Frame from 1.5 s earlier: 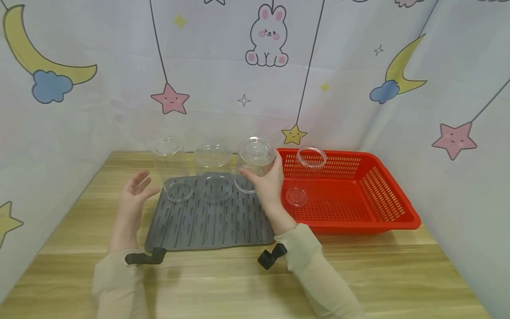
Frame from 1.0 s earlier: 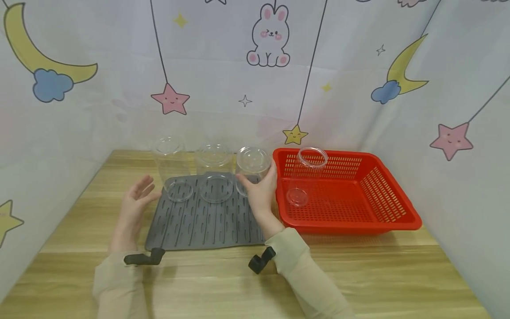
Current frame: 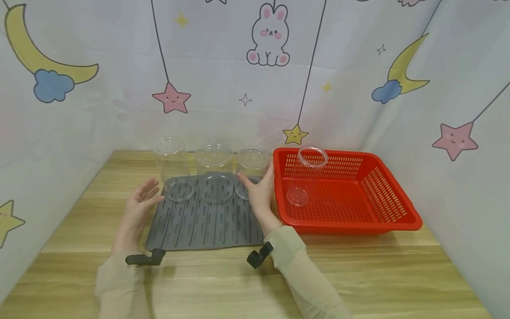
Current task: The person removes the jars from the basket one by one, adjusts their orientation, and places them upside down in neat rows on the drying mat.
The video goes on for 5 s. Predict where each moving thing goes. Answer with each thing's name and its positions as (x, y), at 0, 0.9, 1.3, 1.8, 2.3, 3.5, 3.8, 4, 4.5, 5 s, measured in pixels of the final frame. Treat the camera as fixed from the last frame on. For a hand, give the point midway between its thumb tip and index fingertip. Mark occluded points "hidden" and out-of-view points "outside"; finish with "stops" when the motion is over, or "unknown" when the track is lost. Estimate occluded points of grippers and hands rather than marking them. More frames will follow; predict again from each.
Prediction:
tall clear plastic jar: (305, 176) (305, 176) (305, 176) (305, 176) (305, 176) (305, 176) (305, 176) (306, 176) (308, 176) (319, 161)
left hand: (157, 185) (157, 185) (156, 185) (158, 187) (159, 188) (159, 188) (159, 189) (159, 189) (153, 185) (133, 167)
right hand: (252, 164) (250, 164) (253, 157) (283, 146) (324, 141) (305, 166) (302, 168) (302, 168) (305, 166) (315, 151)

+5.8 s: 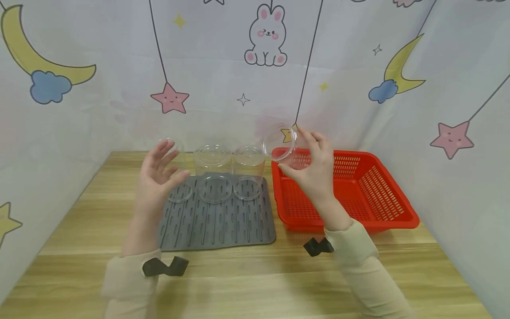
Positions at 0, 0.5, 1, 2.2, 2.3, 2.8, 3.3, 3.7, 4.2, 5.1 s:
tall clear plastic jar: (290, 151) (279, 165) (267, 175) (250, 171) (246, 168) (243, 164) (247, 164) (246, 163) (233, 159) (184, 182)
left hand: (176, 156) (207, 165) (223, 172) (214, 172) (210, 170) (204, 169) (208, 170) (207, 170) (193, 170) (129, 171)
right hand: (283, 146) (258, 163) (241, 175) (251, 168) (264, 160) (285, 154) (273, 154) (270, 154) (261, 147) (189, 170)

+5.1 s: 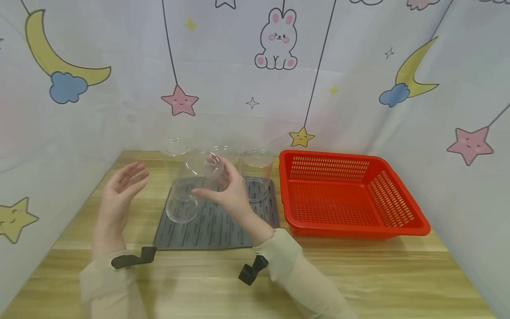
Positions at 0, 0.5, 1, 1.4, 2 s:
tall clear plastic jar: (195, 184) (179, 200) (175, 205) stops
left hand: (141, 172) (147, 183) (151, 186) stops
right hand: (200, 172) (180, 187) (174, 190) (170, 192) (167, 193)

